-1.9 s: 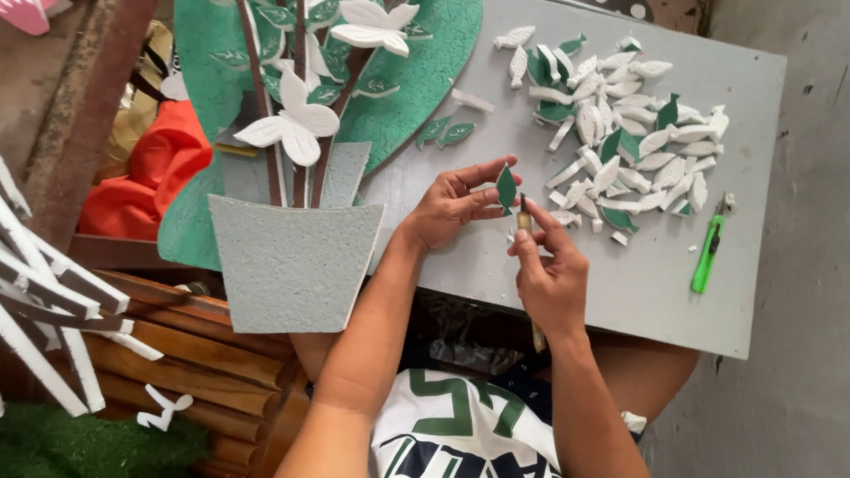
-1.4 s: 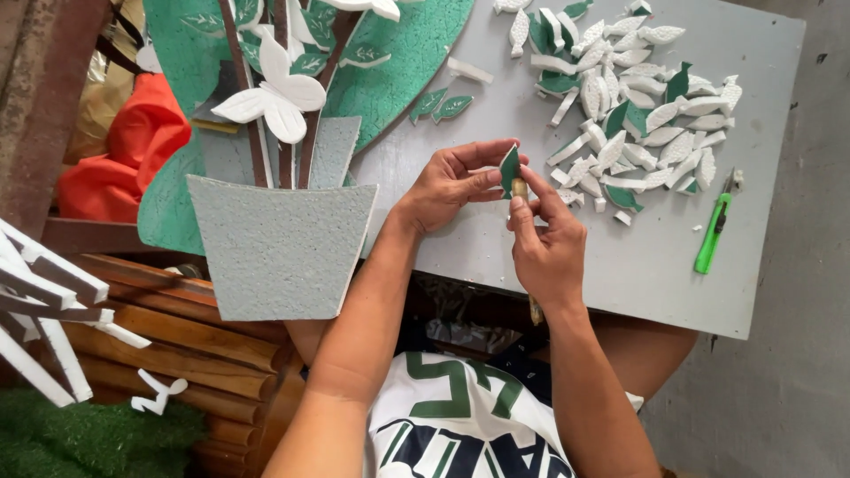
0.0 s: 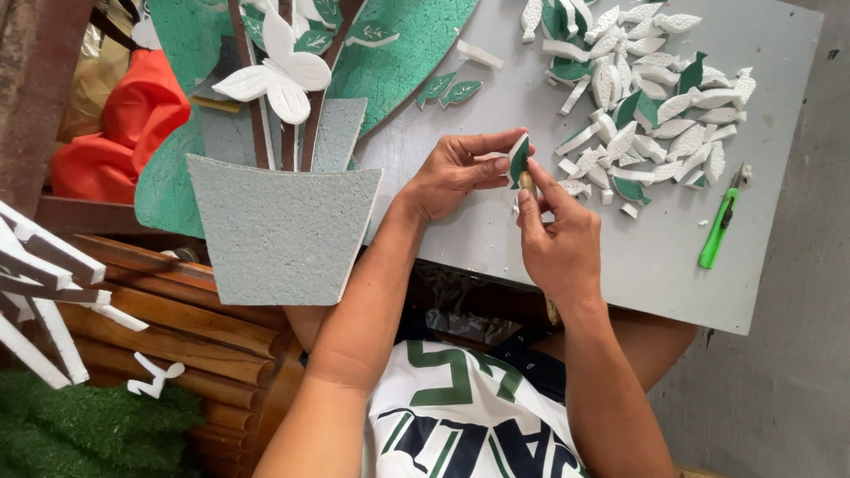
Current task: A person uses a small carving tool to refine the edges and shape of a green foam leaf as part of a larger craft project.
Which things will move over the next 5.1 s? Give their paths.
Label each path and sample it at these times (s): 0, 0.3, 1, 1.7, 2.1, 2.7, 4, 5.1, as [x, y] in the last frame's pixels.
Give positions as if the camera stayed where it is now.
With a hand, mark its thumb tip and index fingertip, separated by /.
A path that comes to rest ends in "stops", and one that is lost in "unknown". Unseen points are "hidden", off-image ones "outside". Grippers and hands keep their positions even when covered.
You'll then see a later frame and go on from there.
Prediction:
wooden-handled carving tool: [539, 242] [537, 250] [549, 245] [542, 236] [537, 245] [540, 261] [544, 245] [545, 240]
right hand: [527, 193]/[528, 164] [524, 201]/[525, 169] [541, 197]/[541, 162] [533, 187]/[532, 153] [525, 197]/[527, 163] [522, 211]/[518, 177] [526, 192]/[521, 161] [531, 188]/[529, 152]

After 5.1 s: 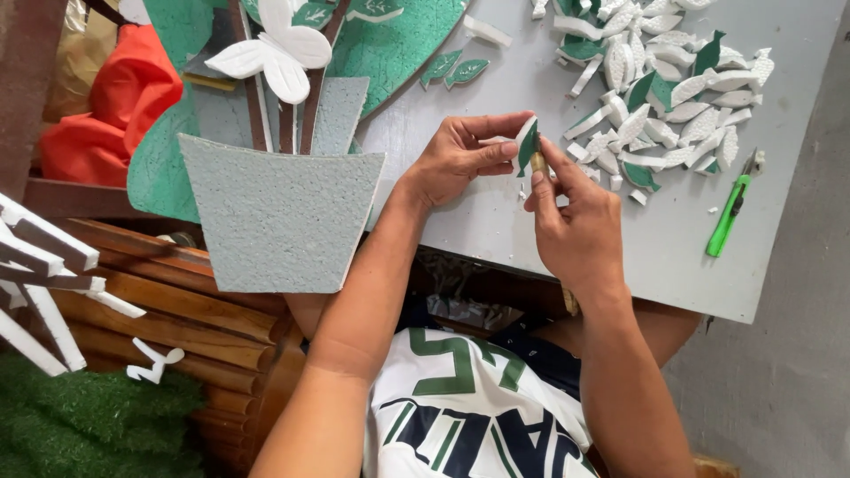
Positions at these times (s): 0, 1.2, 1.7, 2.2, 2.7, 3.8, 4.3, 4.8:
wooden-handled carving tool: [554, 227] [551, 243] [555, 232] [552, 235] [552, 245] [561, 248] [559, 235] [558, 234]
right hand: [541, 173]/[539, 135] [532, 194]/[525, 162] [538, 178]/[534, 143] [536, 182]/[529, 149] [533, 199]/[524, 164] [537, 199]/[525, 166] [544, 180]/[536, 148] [543, 180]/[537, 147]

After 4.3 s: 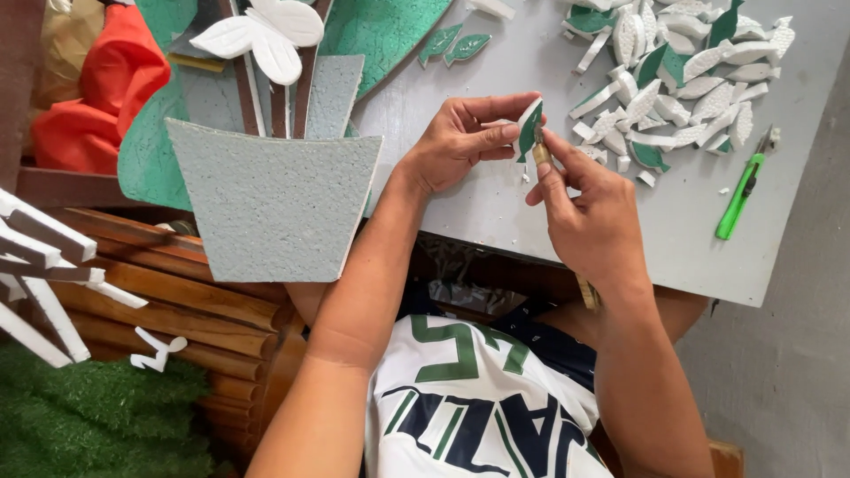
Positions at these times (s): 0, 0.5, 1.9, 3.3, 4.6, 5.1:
wooden-handled carving tool: [563, 220] [562, 218] [562, 223] [550, 212] [566, 223] [582, 227]
right hand: [548, 162]/[539, 128] [547, 163]/[541, 127] [548, 177]/[548, 136] [534, 165]/[532, 129] [542, 176]/[533, 145] [561, 179]/[553, 147]

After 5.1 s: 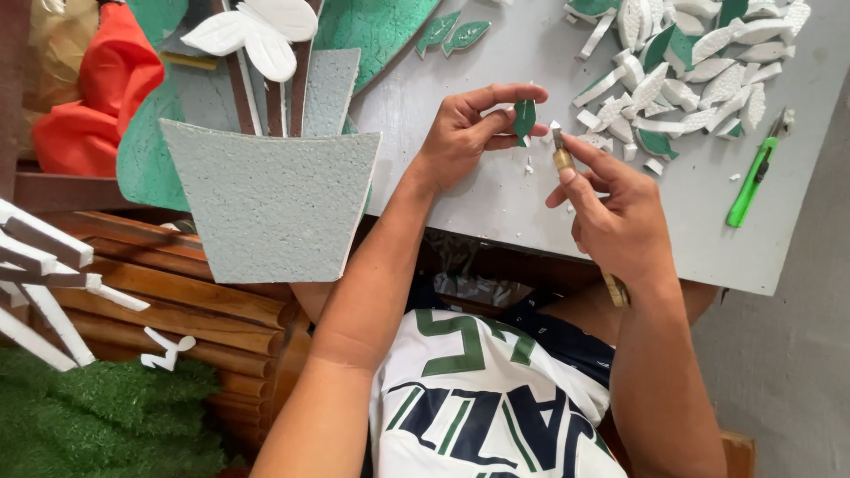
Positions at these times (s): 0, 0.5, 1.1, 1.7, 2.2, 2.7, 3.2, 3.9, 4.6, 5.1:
wooden-handled carving tool: [588, 219] [582, 229] [577, 231] [562, 211] [566, 222] [574, 206] [562, 220] [555, 213] [557, 210] [591, 225]
left hand: [516, 111]/[542, 97] [529, 125]/[543, 95] [520, 120]/[544, 94] [527, 130]/[538, 85] [529, 133]/[539, 89] [528, 129]/[537, 83] [527, 126]/[536, 85] [517, 131]/[534, 84] [519, 133]/[541, 89] [522, 139]/[543, 92]
right hand: [566, 170]/[557, 137] [569, 182]/[565, 157] [569, 187]/[565, 155] [545, 160]/[538, 125] [544, 175]/[532, 143] [566, 156]/[562, 123] [554, 173]/[549, 143] [541, 163]/[534, 130] [540, 160]/[530, 130] [558, 179]/[538, 153]

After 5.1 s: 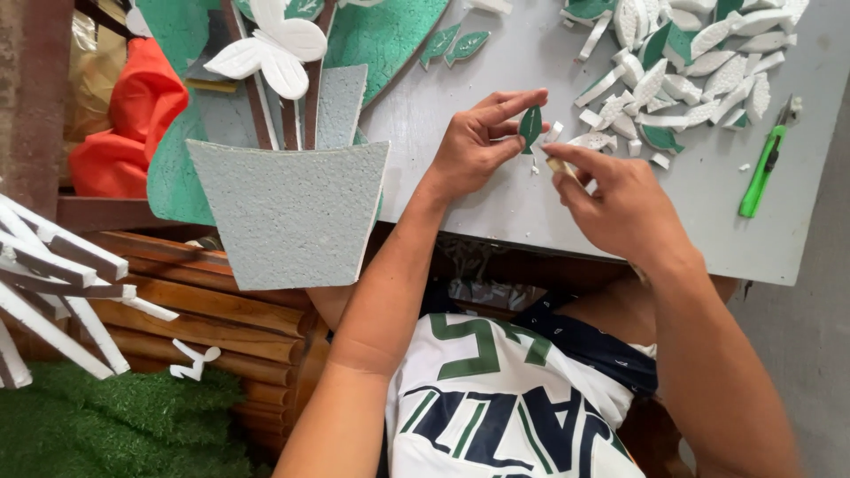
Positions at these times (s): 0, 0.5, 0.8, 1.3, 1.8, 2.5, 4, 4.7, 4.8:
wooden-handled carving tool: [598, 219] [580, 225] [588, 221] [577, 228] [557, 210] [555, 207] [563, 210] stops
left hand: [525, 139]/[542, 93] [525, 118]/[537, 103] [525, 138]/[536, 85] [517, 140]/[531, 80] [523, 134]/[539, 86] [522, 137]/[539, 93] [519, 142]/[540, 97] stops
right hand: [562, 175]/[541, 152] [558, 185]/[549, 154] [574, 179]/[568, 152] [566, 187]/[564, 155] [539, 164]/[534, 128] [538, 159]/[536, 126] [547, 162]/[541, 125] stops

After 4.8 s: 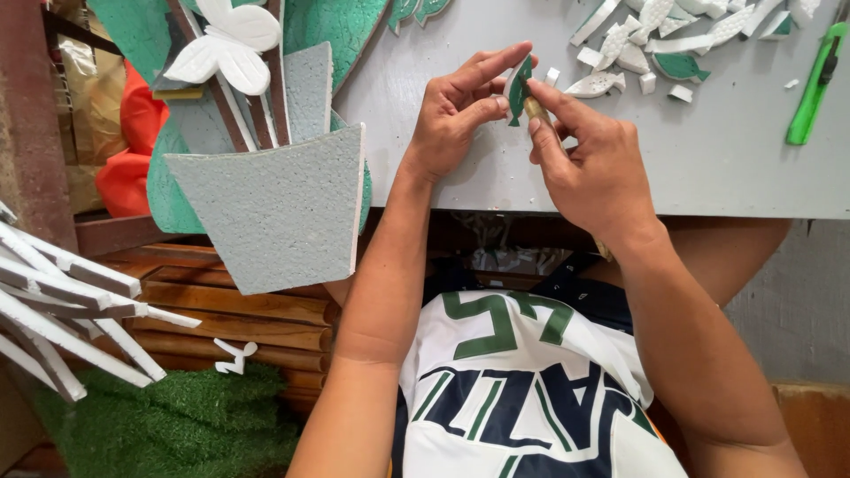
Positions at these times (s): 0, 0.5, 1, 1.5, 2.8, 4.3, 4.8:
green foam leaf: [518, 89] [519, 93] [520, 95] [518, 93] [504, 69] [512, 74] [514, 78]
wooden-handled carving tool: [564, 173] [567, 179] [571, 183] [568, 179] [541, 175] [543, 174] [548, 167]
left hand: [508, 104]/[527, 48] [511, 106]/[528, 50] [509, 109]/[529, 52] [504, 106]/[526, 50] [511, 94]/[504, 27] [507, 87]/[510, 36] [508, 90]/[511, 36]

